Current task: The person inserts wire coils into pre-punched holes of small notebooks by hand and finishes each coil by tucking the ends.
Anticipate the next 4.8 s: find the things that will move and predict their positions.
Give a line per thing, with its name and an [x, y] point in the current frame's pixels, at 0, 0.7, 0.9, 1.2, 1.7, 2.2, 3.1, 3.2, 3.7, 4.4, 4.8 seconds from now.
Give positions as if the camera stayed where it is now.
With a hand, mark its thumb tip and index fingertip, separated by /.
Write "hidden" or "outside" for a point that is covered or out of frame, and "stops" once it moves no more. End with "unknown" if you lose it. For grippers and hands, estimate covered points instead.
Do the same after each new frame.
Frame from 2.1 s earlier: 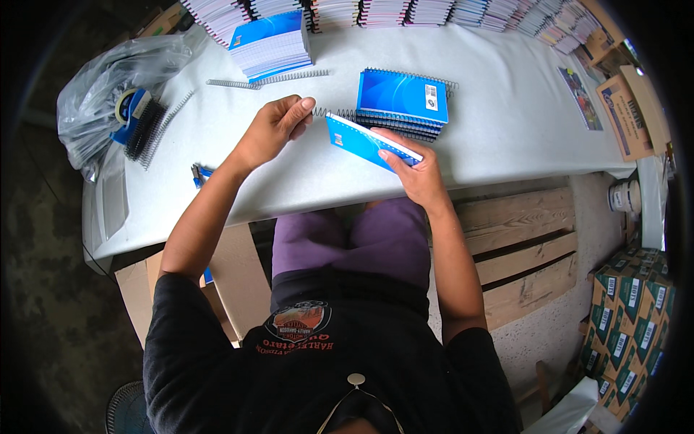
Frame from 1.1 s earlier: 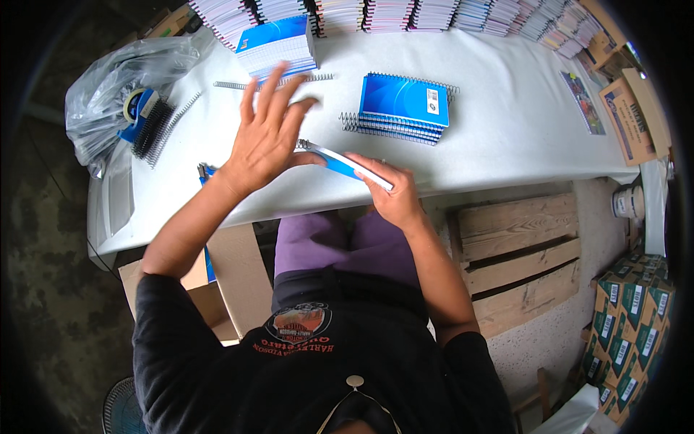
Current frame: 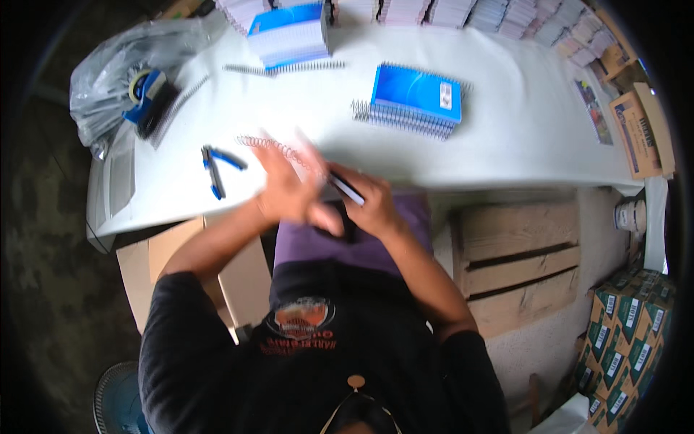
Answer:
small blue notebook: [338, 182] [331, 161] [334, 158] [332, 160] [423, 86] stops
small blue notebook: [285, 18] [285, 18] [285, 18] [285, 18] [285, 18] [303, 10] [391, 113] [382, 119] [391, 140] [386, 143] [374, 151]
wire spiral coil: [282, 150] [320, 143] [321, 144] [319, 149] [416, 104] [409, 106] stops
wire spiral coil: [307, 66] [307, 66] [307, 66] [307, 66] [307, 66] [307, 66] [307, 66] [307, 66] [305, 70] [306, 117] [300, 100]
left hand: [337, 226]/[330, 168] [360, 181]/[366, 161] [358, 175]/[363, 160] [355, 184]/[367, 160] [396, 109]/[395, 82] [281, 36]/[285, 26] [367, 132]/[375, 131] [351, 128]/[356, 123] [327, 67]/[330, 56] [342, 104]/[337, 118] [343, 134]/[347, 82]
right hand: [340, 182]/[328, 159] [337, 172]/[338, 163] [336, 170]/[337, 163] [337, 171]/[335, 160] [461, 121]/[448, 97] [439, 109]/[425, 86] [430, 158]/[441, 118] [423, 153]/[449, 108] [410, 145]/[404, 129] [401, 156]/[399, 136] [388, 165]/[384, 141]

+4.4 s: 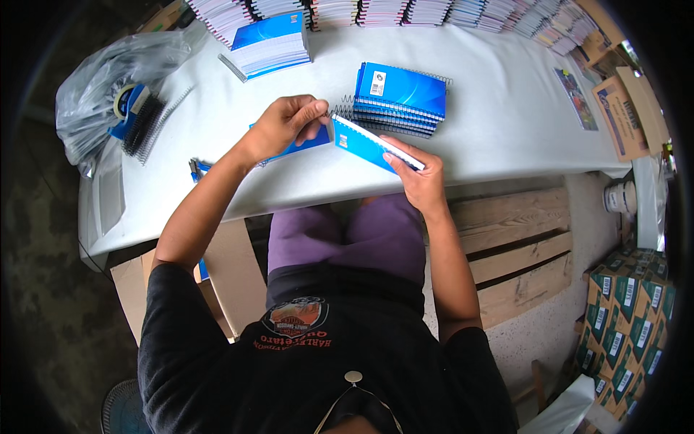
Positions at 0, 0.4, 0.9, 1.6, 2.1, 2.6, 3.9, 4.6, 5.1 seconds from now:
small blue notebook: [371, 145] [360, 154] [339, 171] [326, 197] [323, 200] [312, 162] [328, 161] [329, 161] [400, 38]
wire spiral coil: [291, 125] [283, 109] [266, 114] [256, 161] [279, 174] [317, 154] [326, 153] [327, 153] [396, 21]
left hand: [326, 109]/[321, 123] [329, 139]/[329, 87] [330, 206]/[292, 134] [328, 218]/[286, 143] [340, 223]/[314, 164] [350, 236]/[339, 171] [346, 182]/[354, 163] [344, 180]/[354, 162] [384, 71]/[388, 53]
right hand: [387, 157]/[384, 138] [374, 167]/[369, 144] [342, 176]/[339, 155] [335, 193]/[319, 171] [321, 191]/[312, 167] [327, 177]/[322, 154] [330, 173]/[329, 166] [331, 173]/[328, 163] [471, 99]/[481, 89]

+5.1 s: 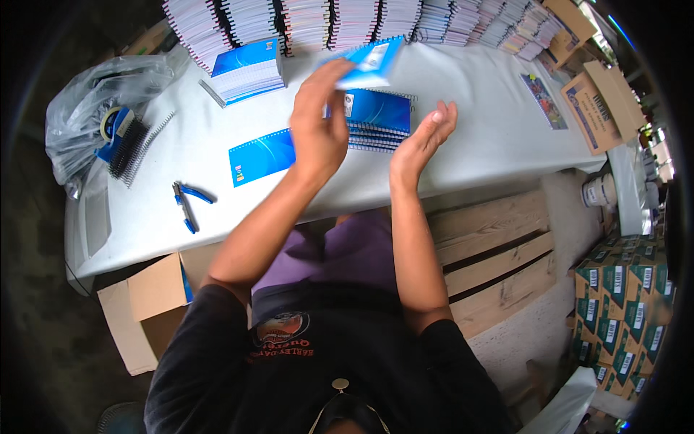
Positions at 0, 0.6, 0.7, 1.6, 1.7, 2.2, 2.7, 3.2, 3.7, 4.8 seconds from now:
small blue notebook: [363, 63] [365, 107] [378, 106] stops
small blue notebook: [264, 156] [264, 156] [264, 156] [264, 156] [264, 156] [284, 181] [286, 163] stops
wire spiral coil: [360, 48] [369, 89] [382, 89] stops
wire spiral coil: hidden hidden hidden hidden hidden hidden hidden [153, 152] [215, 168] [214, 175]
wire spiral coil: [149, 144] [149, 144] [149, 144] [149, 144] [149, 144] [149, 144] [149, 144] [163, 146] [170, 175] [170, 175]
left hand: [351, 94]/[354, 77] [334, 104]/[324, 99] [343, 104]/[334, 97] [274, 95]/[264, 69] [276, 135]/[257, 107] [263, 190]/[246, 139] [253, 176]/[254, 141] [172, 128]/[169, 123] [236, 153]/[235, 165] [240, 139]/[238, 162]
right hand: [433, 114]/[445, 103] [404, 107]/[406, 103] [412, 107]/[411, 102] [344, 371]/[308, 333] [359, 328]/[320, 300] [311, 195]/[310, 180] [300, 167]/[303, 146] [302, 166]/[294, 150] stops

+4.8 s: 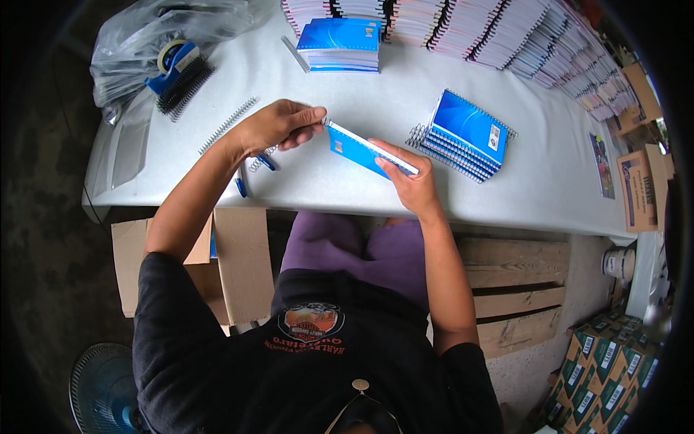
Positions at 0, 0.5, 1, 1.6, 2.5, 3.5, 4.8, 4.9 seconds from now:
small blue notebook: [367, 151] [367, 172] [365, 209] [368, 187] [373, 181] [470, 125] stops
small blue notebook: [339, 34] [339, 34] [339, 34] [339, 34] [339, 34] [339, 34] [353, 26] [397, 97]
wire spiral coil: [284, 139] [307, 115] [304, 159] [333, 141] [362, 167] [462, 142] [457, 137] [457, 137]
left hand: [324, 110]/[313, 133] [347, 205]/[342, 136] [349, 214]/[323, 132] [356, 262]/[373, 194] [393, 204]/[406, 188] [437, 103]/[424, 116] [345, 32]/[341, 38] [373, 78]/[383, 95]
right hand: [378, 160]/[372, 140] [379, 180]/[376, 160] [376, 202]/[365, 181] [368, 198]/[369, 173] [373, 188]/[372, 182] [501, 134]/[507, 133] [401, 123]/[409, 83] [402, 130]/[402, 101]

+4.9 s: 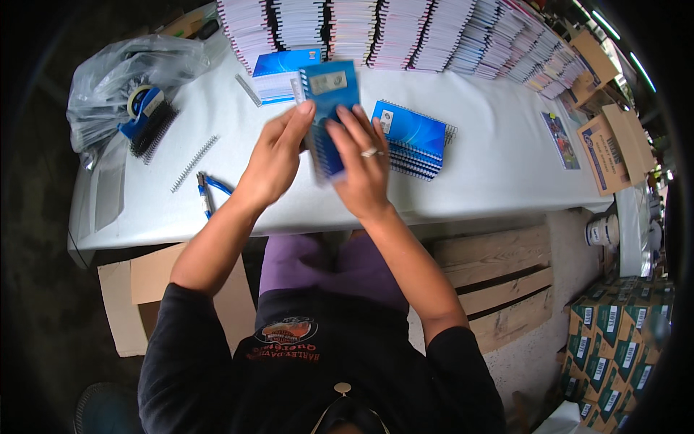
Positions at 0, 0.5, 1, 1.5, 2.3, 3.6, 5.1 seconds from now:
small blue notebook: [329, 117] [349, 174] [350, 168] [349, 166] [339, 185] [327, 222] [419, 69]
wire spiral coil: [248, 89] [248, 89] [265, 110] [277, 155] [282, 154] [272, 182] [427, 61]
left hand: [304, 105]/[319, 117] [295, 172]/[313, 157] [272, 114]/[276, 109] [303, 131]/[293, 162] [326, 214]/[318, 146] [332, 251]/[324, 186] [409, 104]/[410, 84]
right hand: [340, 145]/[332, 120] [354, 181]/[352, 161] [357, 175]/[354, 157] [357, 173]/[354, 157] [350, 189]/[348, 173] [329, 215]/[321, 194] [472, 131]/[479, 125]

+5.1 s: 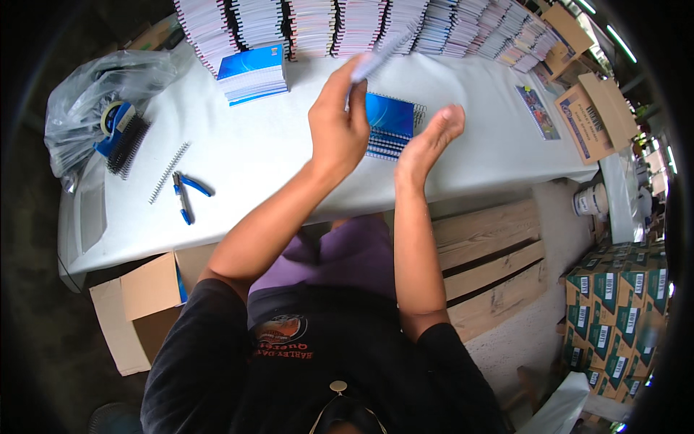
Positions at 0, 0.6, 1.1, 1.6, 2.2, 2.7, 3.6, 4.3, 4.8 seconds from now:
small blue notebook: [382, 54] [381, 114] stops
small blue notebook: [250, 61] [250, 61] [254, 48] [297, 174] [309, 164] [305, 167] [309, 165] [307, 169] [305, 175]
wire spiral coil: [390, 46] [389, 99] stops
wire spiral coil: [168, 171] [168, 171] [168, 171] [168, 171] [168, 171] [111, 197] [152, 187] stops
left hand: [376, 90]/[375, 70] [349, 104]/[331, 103] [247, 71]/[243, 68] [273, 178]/[279, 160] [186, 133]/[181, 119] [134, 172]/[124, 166] [257, 148]/[251, 161] [261, 138]/[246, 164] [287, 176]/[275, 128]
right hand: [444, 111]/[452, 106] [411, 122]/[417, 121] [382, 147]/[413, 129] [313, 181]/[312, 169] [319, 167]/[313, 150] [320, 168]/[315, 153] [321, 170]/[315, 155] [319, 173]/[311, 157] [318, 180]/[312, 162]

